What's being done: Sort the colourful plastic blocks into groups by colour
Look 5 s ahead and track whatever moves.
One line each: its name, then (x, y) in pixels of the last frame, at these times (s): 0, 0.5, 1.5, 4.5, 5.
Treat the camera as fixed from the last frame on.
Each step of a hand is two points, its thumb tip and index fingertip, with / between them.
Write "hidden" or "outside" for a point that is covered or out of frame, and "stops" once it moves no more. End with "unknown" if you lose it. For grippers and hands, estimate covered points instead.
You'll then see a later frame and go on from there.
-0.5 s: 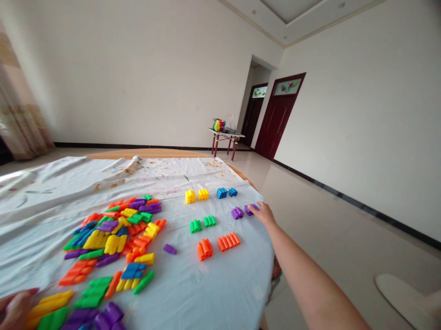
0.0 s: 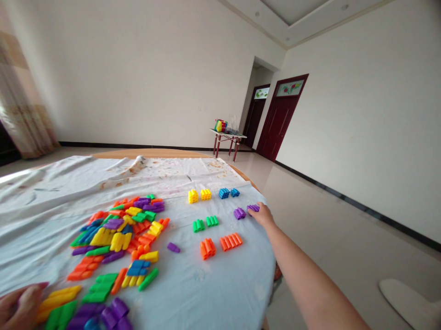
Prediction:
blue block: (139, 268) (139, 268) (146, 264) (223, 190) (222, 190)
right hand: (250, 209)/(256, 204) (196, 222)/(194, 214) (154, 260)/(146, 255) (226, 192)/(224, 189) (226, 187)/(225, 186)

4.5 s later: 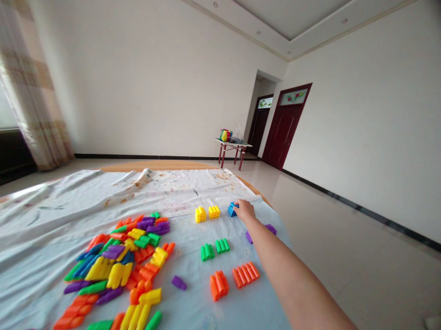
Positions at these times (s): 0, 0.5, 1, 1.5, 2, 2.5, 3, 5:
wide yellow block: (136, 317) (136, 317) (136, 317) (136, 317) (152, 306) (166, 296) (166, 312) (216, 208)
right hand: (236, 208)/(234, 205) (237, 203)/(236, 202) (184, 271)/(180, 266) outside outside (167, 303)/(154, 296) (168, 329)/(153, 312) (221, 210)/(216, 203)

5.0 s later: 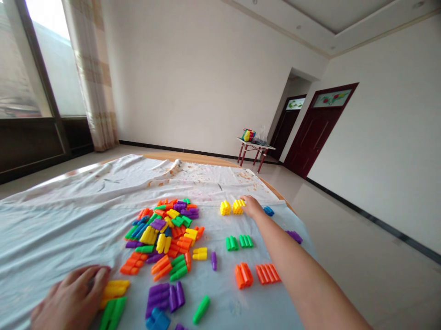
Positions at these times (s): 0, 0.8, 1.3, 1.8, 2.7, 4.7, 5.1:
wide orange block: hidden hidden hidden hidden (178, 266) (147, 278) (147, 278)
right hand: (244, 207)/(239, 199) (219, 222)/(215, 214) (185, 273)/(190, 244) (185, 249)/(178, 241) (188, 269)/(184, 254) (191, 297)/(177, 280) (183, 305)/(175, 285)

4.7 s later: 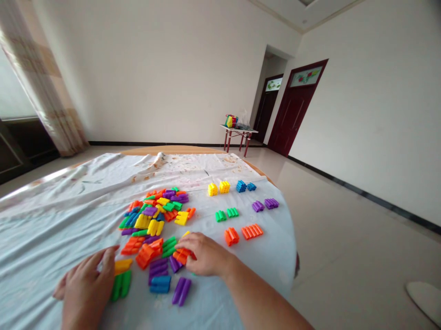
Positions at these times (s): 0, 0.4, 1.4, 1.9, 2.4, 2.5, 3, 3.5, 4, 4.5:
orange block: (182, 256) (180, 258) (232, 232) stops
wide orange block: (147, 255) (147, 255) (147, 255) (147, 255) (147, 255) (147, 255) (166, 253) (234, 221) (251, 227) (252, 229)
right hand: (187, 260)/(173, 250) (180, 267)/(172, 254) (236, 242)/(224, 229) (231, 241)/(221, 224) (151, 261)/(139, 252) (144, 264)/(129, 256) (167, 265)/(159, 246) (242, 230)/(229, 215) (259, 233)/(245, 223) (257, 234)/(245, 223)

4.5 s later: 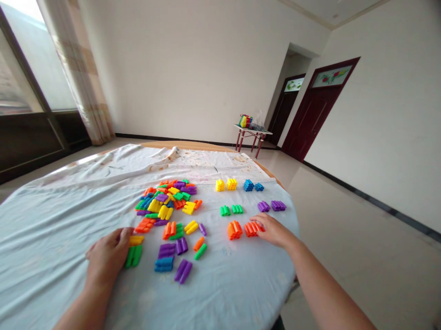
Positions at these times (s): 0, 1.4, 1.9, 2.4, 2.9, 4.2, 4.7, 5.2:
orange block: (170, 230) (170, 230) (169, 231) (182, 231) (192, 229) (237, 248) stops
right hand: (260, 232)/(248, 221) (241, 220)/(231, 211) (171, 236)/(165, 224) (189, 236)/(178, 222) (199, 238)/(190, 219) (244, 255)/(238, 248) (240, 236)/(236, 226) (238, 233)/(233, 226)

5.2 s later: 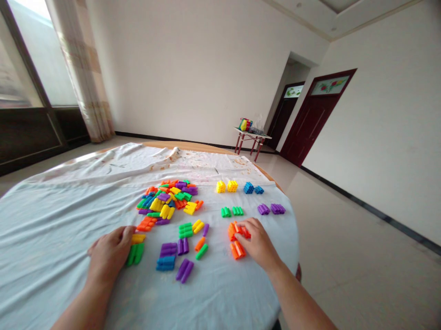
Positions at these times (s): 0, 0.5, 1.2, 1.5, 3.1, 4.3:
blue two-tube block: (165, 263) (165, 263) (152, 284) stops
bunch of mixed-colour blocks: (159, 204) (159, 204) (159, 204) (159, 204) (165, 210) (175, 232)
left hand: (133, 227)/(136, 230) (132, 228)/(137, 233) (125, 225)/(134, 228) (125, 225)/(133, 229) (175, 198)/(167, 189) (175, 225)/(175, 213)
right hand: (241, 234)/(236, 226) (187, 250)/(183, 244) (157, 292)/(157, 260) (169, 267)/(166, 248) (192, 237)/(187, 231) (200, 232)/(192, 226)

